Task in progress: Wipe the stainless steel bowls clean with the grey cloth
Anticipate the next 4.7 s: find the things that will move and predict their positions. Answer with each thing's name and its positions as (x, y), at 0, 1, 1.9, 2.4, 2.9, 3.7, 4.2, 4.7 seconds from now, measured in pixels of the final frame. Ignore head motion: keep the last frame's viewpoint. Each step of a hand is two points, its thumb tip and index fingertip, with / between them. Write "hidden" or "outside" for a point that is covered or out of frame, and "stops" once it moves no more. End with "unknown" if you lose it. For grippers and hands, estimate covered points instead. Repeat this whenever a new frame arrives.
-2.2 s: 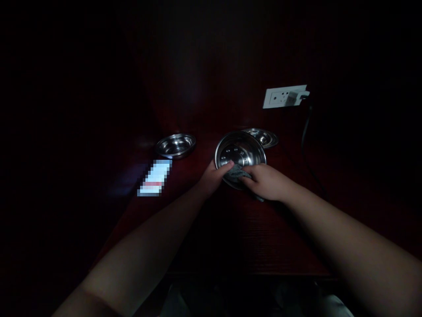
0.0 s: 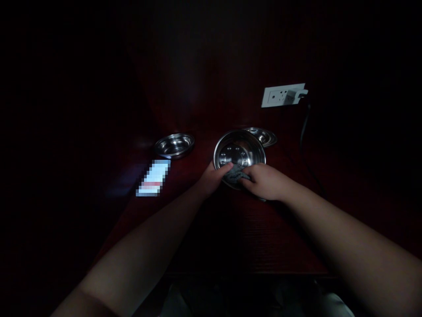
right hand: (240, 180)/(245, 186) (238, 185)/(232, 184) stops

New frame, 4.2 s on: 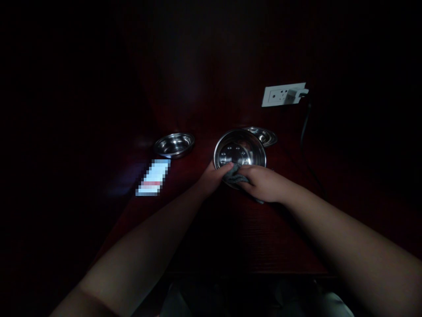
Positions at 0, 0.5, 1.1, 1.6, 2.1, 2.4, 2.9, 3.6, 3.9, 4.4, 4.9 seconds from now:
left hand: (235, 164)/(235, 160) (235, 164)/(235, 159) (235, 164)/(235, 159) (236, 164)/(236, 159) (234, 163)/(234, 160) (228, 156)/(230, 155) (236, 164)/(233, 158) (228, 158)/(225, 154) (234, 163)/(232, 158) (231, 159)/(229, 156) (226, 155)/(229, 156)
right hand: (238, 183)/(234, 183) (238, 184)/(232, 183) (239, 182)/(234, 182) (240, 180)/(239, 182) (238, 182)/(233, 185) (237, 181)/(233, 184) (239, 182)/(227, 180) (242, 180)/(241, 181) (241, 182)/(238, 183) (236, 185)/(220, 177) (240, 184)/(232, 184)

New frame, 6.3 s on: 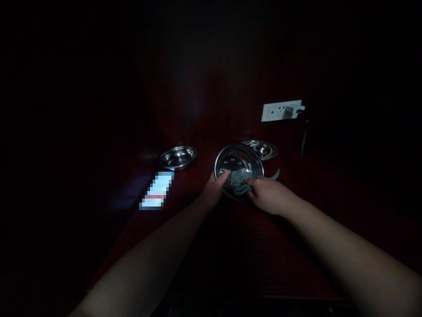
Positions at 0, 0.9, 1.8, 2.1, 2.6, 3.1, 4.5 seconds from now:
stainless steel bowl: (239, 171) (237, 171) (231, 167) (230, 166) (231, 166) (234, 169) (239, 170)
grey cloth: (241, 182) (234, 185) (238, 176) (235, 180) (241, 169) (241, 178) (233, 188)
left hand: (228, 169)/(230, 168) (223, 166)/(228, 167) (209, 163)/(222, 165) (207, 164)/(220, 164) (207, 163)/(221, 163) (212, 163)/(226, 164) (223, 165)/(232, 169)
right hand: (247, 192)/(245, 190) (239, 199)/(232, 196) (248, 187)/(239, 179) (246, 192)/(233, 181) (251, 182)/(241, 169) (249, 189)/(243, 184) (241, 202)/(232, 201)

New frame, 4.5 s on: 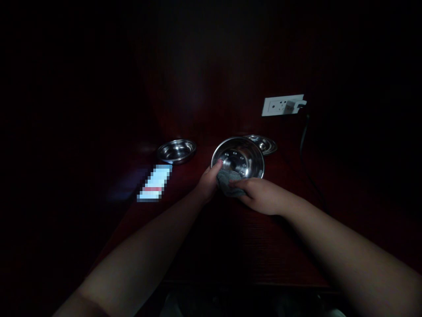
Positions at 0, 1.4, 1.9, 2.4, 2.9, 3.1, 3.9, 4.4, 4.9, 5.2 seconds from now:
left hand: (222, 159)/(230, 163) (211, 158)/(224, 165) (209, 158)/(224, 161) (208, 156)/(226, 158) (223, 163)/(233, 169) (222, 161)/(232, 165) (219, 160)/(229, 162) stops
right hand: (238, 196)/(229, 194) (233, 192)/(226, 190) (236, 190)/(231, 186) (237, 191)/(230, 185) (234, 188)/(226, 182) (235, 189)/(226, 183) (233, 201)/(226, 180) (233, 197)/(226, 183) (237, 188)/(231, 186) (239, 187)/(231, 186)

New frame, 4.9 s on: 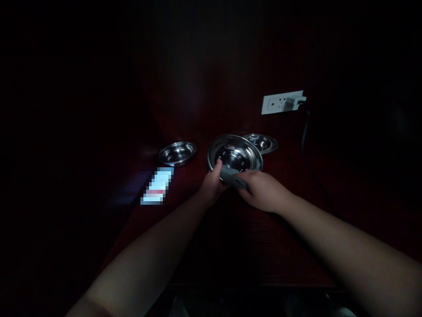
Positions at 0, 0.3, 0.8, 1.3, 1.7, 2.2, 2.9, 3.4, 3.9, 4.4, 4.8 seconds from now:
left hand: (220, 159)/(229, 161) (220, 159)/(228, 160) (224, 161)/(230, 163) (224, 161)/(230, 162) (222, 159)/(229, 162) (218, 158)/(232, 163) (210, 157)/(227, 159) (225, 161)/(236, 166) (220, 160)/(236, 164) (213, 158)/(231, 163) (222, 161)/(237, 165)
right hand: (240, 187)/(233, 186) (242, 187)/(233, 186) (247, 186)/(241, 183) (246, 183)/(246, 179) (245, 193)/(237, 190) (242, 188)/(225, 177) (249, 181)/(234, 171) (245, 184)/(230, 175) (243, 184)/(225, 172) (249, 179)/(230, 169) (248, 179)/(230, 170)

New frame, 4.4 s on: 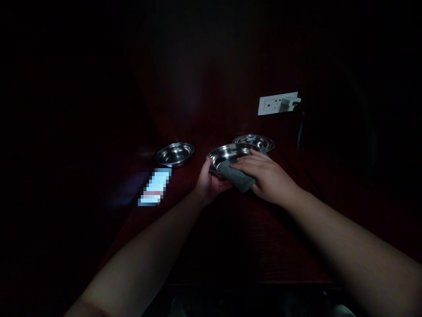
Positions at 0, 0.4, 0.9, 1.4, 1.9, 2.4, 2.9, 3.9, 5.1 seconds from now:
grey cloth: (238, 176) (238, 177) (237, 179) (237, 179) (235, 179) (236, 180) (237, 180) (231, 180) (229, 179)
left hand: (210, 158)/(229, 163) (220, 161)/(234, 164) (223, 163)/(235, 166) (222, 162)/(232, 163) (220, 161)/(231, 163) (225, 163)/(230, 164) (224, 162)/(231, 165) (225, 163)/(233, 166) (219, 160)/(234, 166)
right hand: (247, 179)/(228, 169) (246, 179)/(228, 169) (243, 182)/(226, 172) (242, 184)/(226, 173) (241, 187)/(225, 172) (238, 190)/(227, 182) (233, 196)/(227, 182) (234, 185)/(230, 185) (235, 182)/(226, 177)

